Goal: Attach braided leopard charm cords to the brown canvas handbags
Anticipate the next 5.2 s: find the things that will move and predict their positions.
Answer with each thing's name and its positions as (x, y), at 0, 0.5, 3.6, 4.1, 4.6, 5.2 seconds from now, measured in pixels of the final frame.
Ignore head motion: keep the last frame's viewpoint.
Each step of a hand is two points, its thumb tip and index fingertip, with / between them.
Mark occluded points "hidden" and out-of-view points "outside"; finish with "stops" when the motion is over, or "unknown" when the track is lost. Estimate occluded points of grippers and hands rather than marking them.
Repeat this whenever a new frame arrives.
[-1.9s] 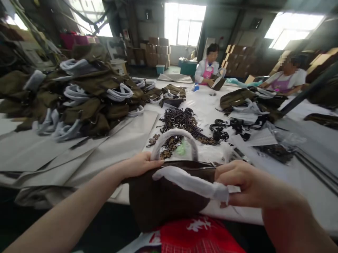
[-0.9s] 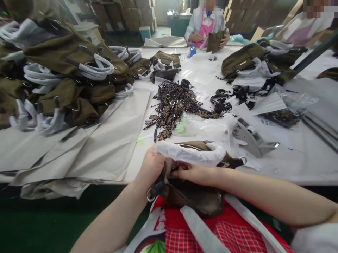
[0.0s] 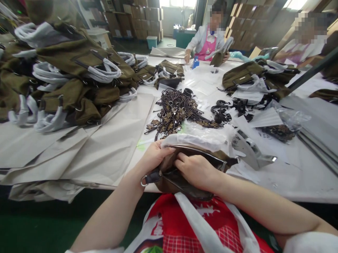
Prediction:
brown canvas handbag with white-wrapped handles: (187, 172) (187, 185) (183, 172) (187, 182) (193, 189) (192, 187)
small light green tag: hidden hidden (150, 123) (174, 175) hidden hidden
left hand: (178, 150)/(177, 146) (174, 159)/(171, 161) (153, 204)/(165, 192) (166, 203)/(177, 194) (161, 208)/(177, 196) (174, 209)/(177, 200)
right hand: (181, 166)/(179, 167) (178, 191)/(180, 192) (155, 119)/(155, 122) (183, 172)/(177, 177) unknown

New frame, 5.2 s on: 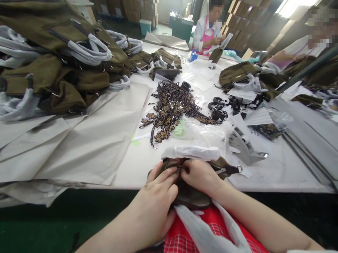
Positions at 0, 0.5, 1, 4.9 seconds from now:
brown canvas handbag with white-wrapped handles: (194, 184) (190, 182) (181, 169) hidden
left hand: (177, 209)/(180, 200) (174, 203)/(178, 198) (165, 182)/(175, 179) unknown
right hand: (184, 170)/(184, 173) (179, 171)/(174, 173) (177, 174)/(177, 176) unknown

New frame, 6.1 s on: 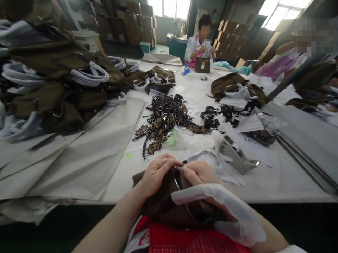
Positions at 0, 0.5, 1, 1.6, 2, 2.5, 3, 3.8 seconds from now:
brown canvas handbag with white-wrapped handles: (177, 198) (172, 200) (174, 201) (165, 198) (157, 202) (163, 197) (160, 195) (157, 191)
braided leopard charm cord: (147, 146) (147, 146) (147, 146) (147, 146) (147, 146) (147, 146) (147, 146) (138, 148)
left hand: (173, 161)/(182, 165) (171, 162)/(181, 167) (171, 161)/(179, 165) (163, 165)/(170, 164) (143, 186)/(153, 186) (158, 154)/(165, 154) (143, 162)/(147, 159) (132, 152)/(132, 156)
right hand: (183, 170)/(195, 182) (179, 176)/(190, 182) (177, 173)/(187, 180) (170, 166)/(175, 171) (165, 201)/(157, 205) (171, 164)/(171, 172) (172, 166)/(172, 175) (172, 166)/(172, 175)

